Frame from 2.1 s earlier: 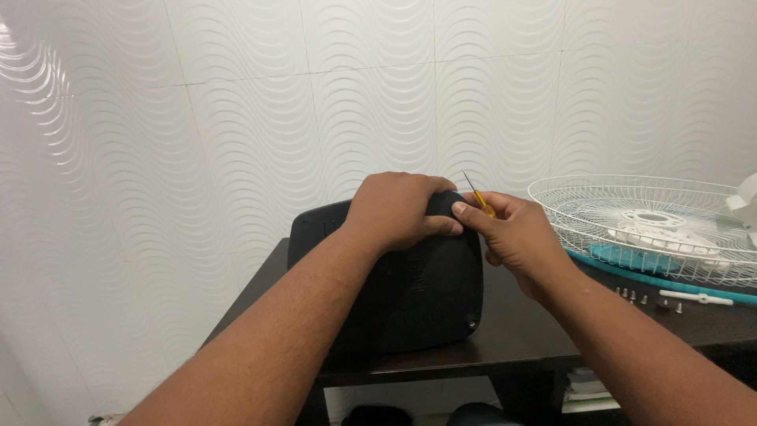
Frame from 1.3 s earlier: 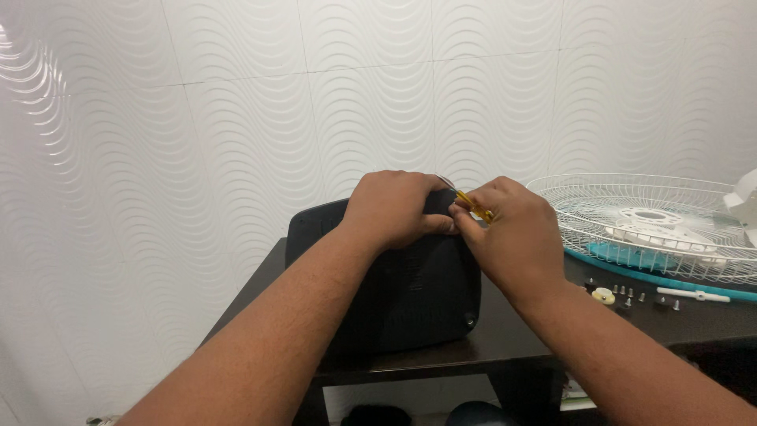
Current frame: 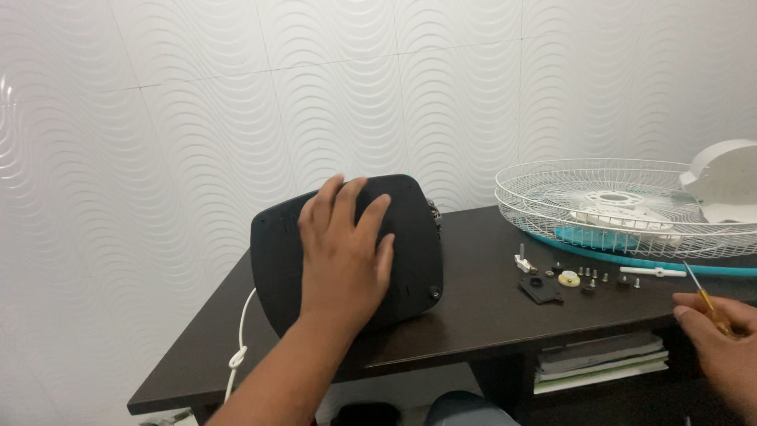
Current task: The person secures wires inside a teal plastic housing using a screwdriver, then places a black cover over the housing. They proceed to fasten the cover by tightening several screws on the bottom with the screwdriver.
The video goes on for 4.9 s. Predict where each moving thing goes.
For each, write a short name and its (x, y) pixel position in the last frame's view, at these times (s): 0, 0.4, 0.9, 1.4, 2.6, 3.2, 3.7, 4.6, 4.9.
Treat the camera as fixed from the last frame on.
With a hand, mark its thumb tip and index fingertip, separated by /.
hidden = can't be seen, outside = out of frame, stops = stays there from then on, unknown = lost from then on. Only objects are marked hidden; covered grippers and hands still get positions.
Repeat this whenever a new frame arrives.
yellow-handled screwdriver: (708, 302) (699, 305) (696, 267) (685, 274) (636, 309) (638, 308) (662, 294) (619, 265) (645, 257)
left hand: (386, 244)/(379, 200) (306, 290)/(267, 251) (291, 287)/(230, 254) (294, 288)/(235, 255) stops
right hand: (680, 312)/(685, 307) (667, 307)/(672, 303) (668, 284)/(672, 280) (661, 283)/(666, 284) (610, 314)/(624, 317) (614, 313)/(623, 318) (636, 303)/(644, 287) (608, 288)/(613, 284) (630, 282)/(637, 276)

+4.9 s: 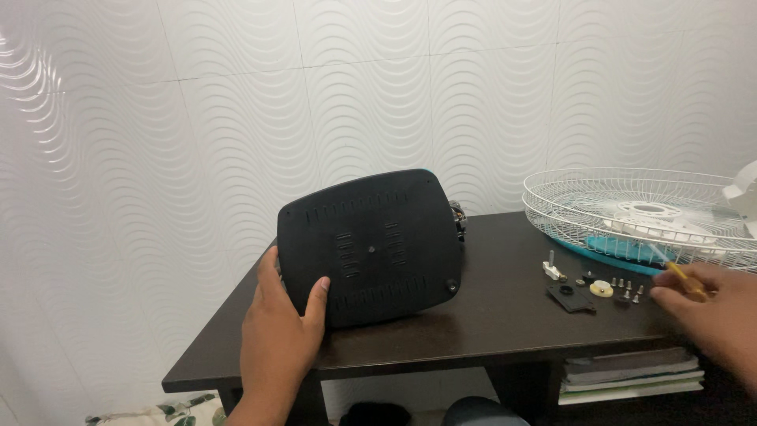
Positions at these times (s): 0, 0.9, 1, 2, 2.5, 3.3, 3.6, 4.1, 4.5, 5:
yellow-handled screwdriver: (679, 272) (702, 280) (700, 278) (622, 286) (619, 299) (425, 296) (420, 292) (418, 301) (420, 298) (424, 294)
black rubber foot with screw: (622, 301) (622, 301) (622, 301) hidden hidden (410, 315) (404, 316) stops
left hand: (321, 279)/(266, 248) (323, 281)/(267, 249) (323, 280)/(267, 248) (321, 281)/(266, 249) (320, 284)/(267, 247) (405, 318)/(413, 309) (397, 312)/(401, 311) (394, 313)/(402, 307) (393, 315)/(394, 308) (392, 318)/(396, 309)
right hand: (661, 296)/(669, 291) (680, 297)/(682, 299) (684, 292)/(687, 294) (620, 310)/(637, 310) (617, 319)/(639, 333) (412, 307)/(409, 326) (406, 308)/(406, 316) (404, 317)/(402, 320) (403, 319)/(406, 324) (400, 314)/(407, 313)

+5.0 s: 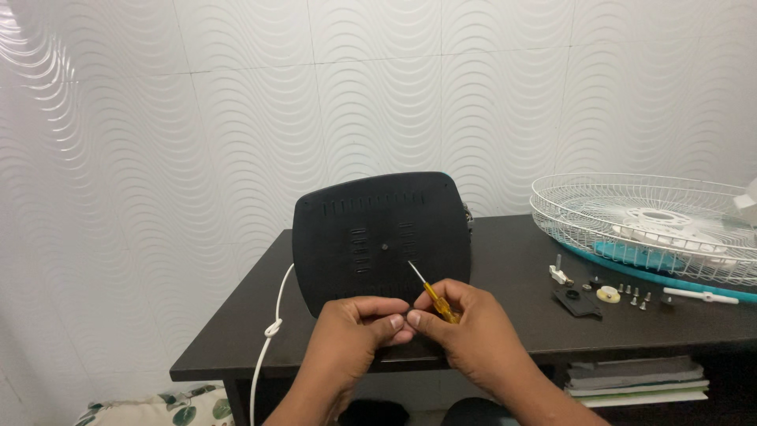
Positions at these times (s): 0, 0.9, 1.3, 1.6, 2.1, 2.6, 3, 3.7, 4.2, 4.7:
yellow-handled screwdriver: (433, 293) (432, 297) (430, 299) (429, 298) (389, 213) (379, 197) (378, 193) (377, 190) (430, 189) (451, 201)
teal fan base with black cover: (383, 247) (383, 247) (388, 248) (407, 246) (425, 253) (431, 256) stops
black rubber foot with screw: (407, 317) (409, 317) (409, 317) (410, 314) (373, 229) (367, 217) (366, 213) (366, 210) (408, 211) (421, 221)
left hand: (400, 316)/(404, 307) (336, 241)/(295, 207) (346, 250)/(312, 184) (362, 244)/(342, 199) (373, 234)/(357, 197) (381, 233)/(362, 194) (383, 234)/(366, 191) (384, 240)/(366, 194) (397, 233)/(377, 184) (425, 229)/(421, 207)
right hand: (409, 312)/(415, 311) (414, 315)/(419, 323) (405, 321)/(409, 321) (407, 311)/(408, 313) (371, 232)/(374, 229) (365, 218)/(368, 214) (365, 213)/(368, 210) (366, 210)/(372, 211) (416, 205)/(406, 217) (430, 210)/(423, 224)

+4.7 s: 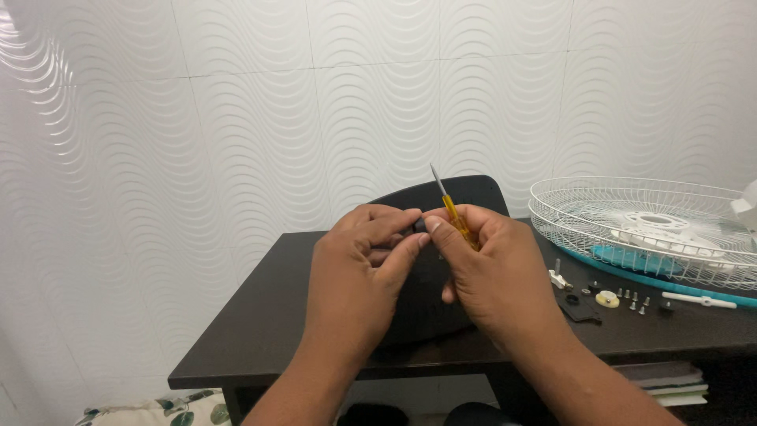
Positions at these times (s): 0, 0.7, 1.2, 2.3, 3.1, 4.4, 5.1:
yellow-handled screwdriver: (451, 207) (448, 207) (443, 206) (443, 209) (449, 207) (443, 199) (432, 205)
black rubber foot with screw: (420, 225) (408, 225) (406, 225) (413, 231) (418, 227) (418, 225) (398, 225)
left hand: (424, 236)/(420, 213) (411, 237)/(404, 208) (409, 232)/(411, 208) (406, 233)/(430, 224) (411, 233)/(418, 219) (404, 226)/(402, 216) (391, 228)/(394, 214)
right hand: (429, 216)/(422, 230) (418, 219)/(422, 229) (413, 224)/(424, 237) (426, 240)/(441, 245) (423, 221)/(427, 244) (432, 217)/(420, 226) (414, 225)/(408, 222)

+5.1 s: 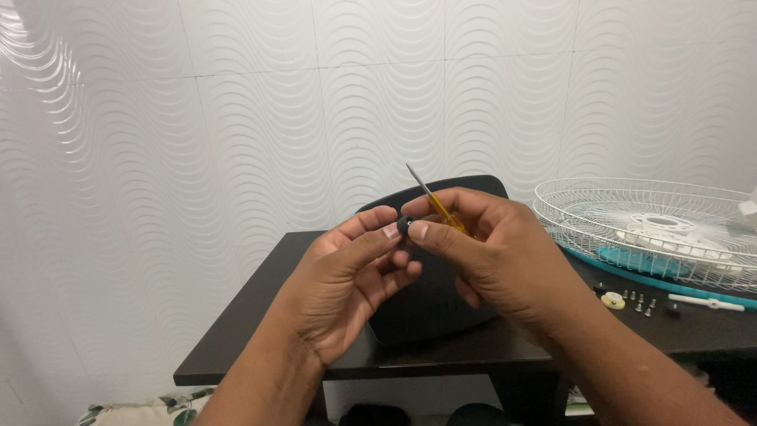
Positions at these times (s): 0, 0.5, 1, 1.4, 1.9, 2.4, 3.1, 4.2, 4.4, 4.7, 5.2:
yellow-handled screwdriver: (438, 205) (412, 196) (389, 203) (390, 207) (387, 205) (399, 197) (397, 219) (395, 245) stops
black rubber foot with screw: (403, 225) (386, 225) (375, 216) (371, 218) (372, 217) (364, 223) (353, 232) stops
left hand: (397, 228)/(399, 214) (374, 220)/(374, 209) (363, 236)/(350, 196) (371, 239)/(359, 203) (375, 241)/(366, 202) (369, 236)/(378, 206) (360, 243)/(363, 221) stops
right hand: (419, 225)/(414, 222) (397, 221)/(392, 226) (382, 218)/(381, 215) (379, 220)/(377, 214) (378, 221)/(382, 215) (374, 220)/(394, 194) (403, 228)/(400, 209) (383, 249)/(391, 231) (379, 251)/(388, 234) (382, 249)/(389, 233) (390, 249)/(395, 228)

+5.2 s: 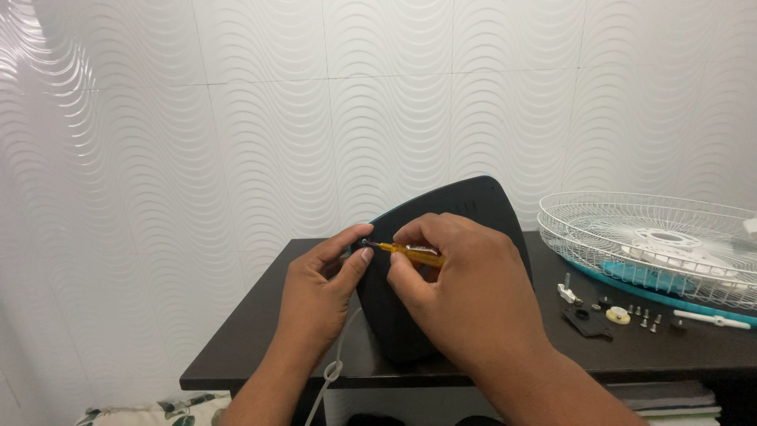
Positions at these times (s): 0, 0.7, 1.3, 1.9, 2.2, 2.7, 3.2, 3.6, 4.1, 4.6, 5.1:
yellow-handled screwdriver: (406, 251) (406, 251) (404, 235) (407, 237) (405, 236) (404, 236) (402, 233) (403, 243) (409, 248) stops
left hand: (371, 253)/(373, 230) (371, 253)/(373, 231) (371, 253)/(373, 232) (372, 251)/(373, 228) (373, 251)/(374, 226) (375, 252)/(375, 226) (382, 256)/(359, 201) (397, 251)/(383, 212) stops
right hand: (400, 259)/(404, 238) (392, 248)/(402, 240) (401, 235)/(427, 245) (396, 236)/(418, 236) (402, 246)/(416, 229) (389, 237)/(413, 219) (398, 246)/(418, 226) (405, 244)/(420, 245) (399, 255)/(402, 238) (399, 264)/(404, 243) (407, 263)/(405, 243)

